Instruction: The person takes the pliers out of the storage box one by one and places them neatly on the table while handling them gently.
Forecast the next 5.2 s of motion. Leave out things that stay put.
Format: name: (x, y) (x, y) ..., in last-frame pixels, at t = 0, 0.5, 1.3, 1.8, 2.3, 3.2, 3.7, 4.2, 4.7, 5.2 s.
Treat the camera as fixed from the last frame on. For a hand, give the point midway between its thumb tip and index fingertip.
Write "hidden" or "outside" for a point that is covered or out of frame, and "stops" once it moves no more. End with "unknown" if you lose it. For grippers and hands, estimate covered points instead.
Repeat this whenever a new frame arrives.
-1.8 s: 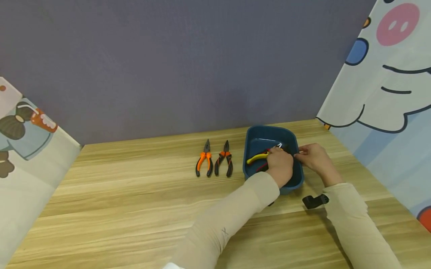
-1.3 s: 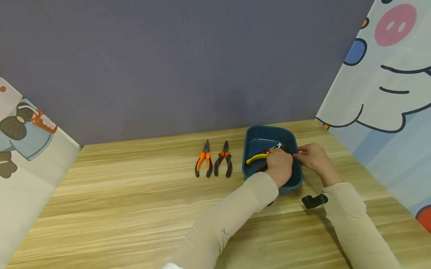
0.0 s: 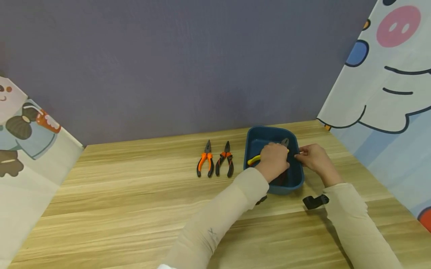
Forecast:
black combination pliers with yellow-orange collars: (281, 146) (276, 144) (256, 147) (241, 149) (225, 151) (204, 153) (196, 156) (191, 157) stops
left hand: (290, 162) (281, 162) (258, 166) (241, 168) (226, 169) (207, 170) (200, 171) (195, 171) stops

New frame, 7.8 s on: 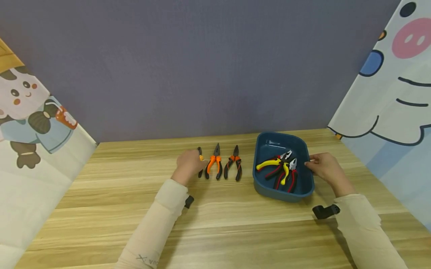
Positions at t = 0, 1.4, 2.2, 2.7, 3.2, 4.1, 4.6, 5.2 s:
left hand: (206, 166) (238, 166) (256, 158) (264, 162) (273, 164) (281, 170) (282, 170) (284, 173)

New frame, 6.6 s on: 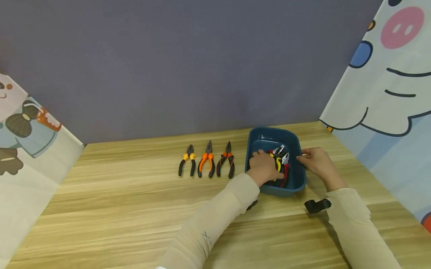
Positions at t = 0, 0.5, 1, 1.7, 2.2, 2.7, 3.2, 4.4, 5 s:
yellow-handled needle-nose pliers: (275, 159) (275, 159) (275, 160) (276, 161) (276, 160) (276, 159) (276, 158) (268, 157) (253, 156)
left hand: (279, 172) (279, 172) (277, 171) (277, 174) (278, 173) (278, 173) (278, 173) (270, 170) (255, 176)

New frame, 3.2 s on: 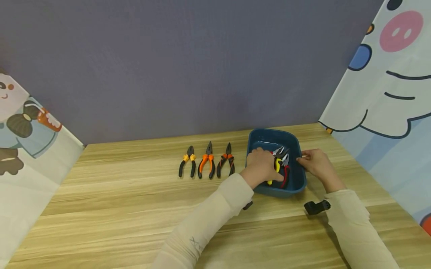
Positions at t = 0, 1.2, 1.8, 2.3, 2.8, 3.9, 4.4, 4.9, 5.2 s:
yellow-handled needle-nose pliers: (276, 159) (268, 158) (253, 156) (242, 158) (230, 159) (206, 162) (198, 164) (190, 165) (186, 164)
left hand: (278, 175) (270, 171) (255, 177) (244, 175) (231, 177) (205, 172) (199, 176) (189, 175) (185, 176)

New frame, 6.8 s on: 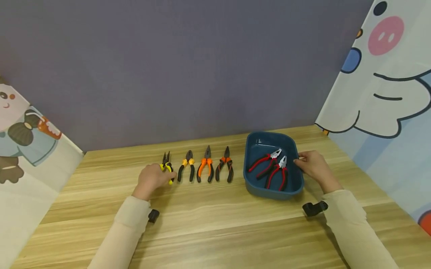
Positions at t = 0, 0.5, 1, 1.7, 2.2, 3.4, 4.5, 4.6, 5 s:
left hand: (170, 178) (170, 176) (170, 178) (168, 171) (168, 172) (168, 169) (188, 163) (191, 163) (203, 167)

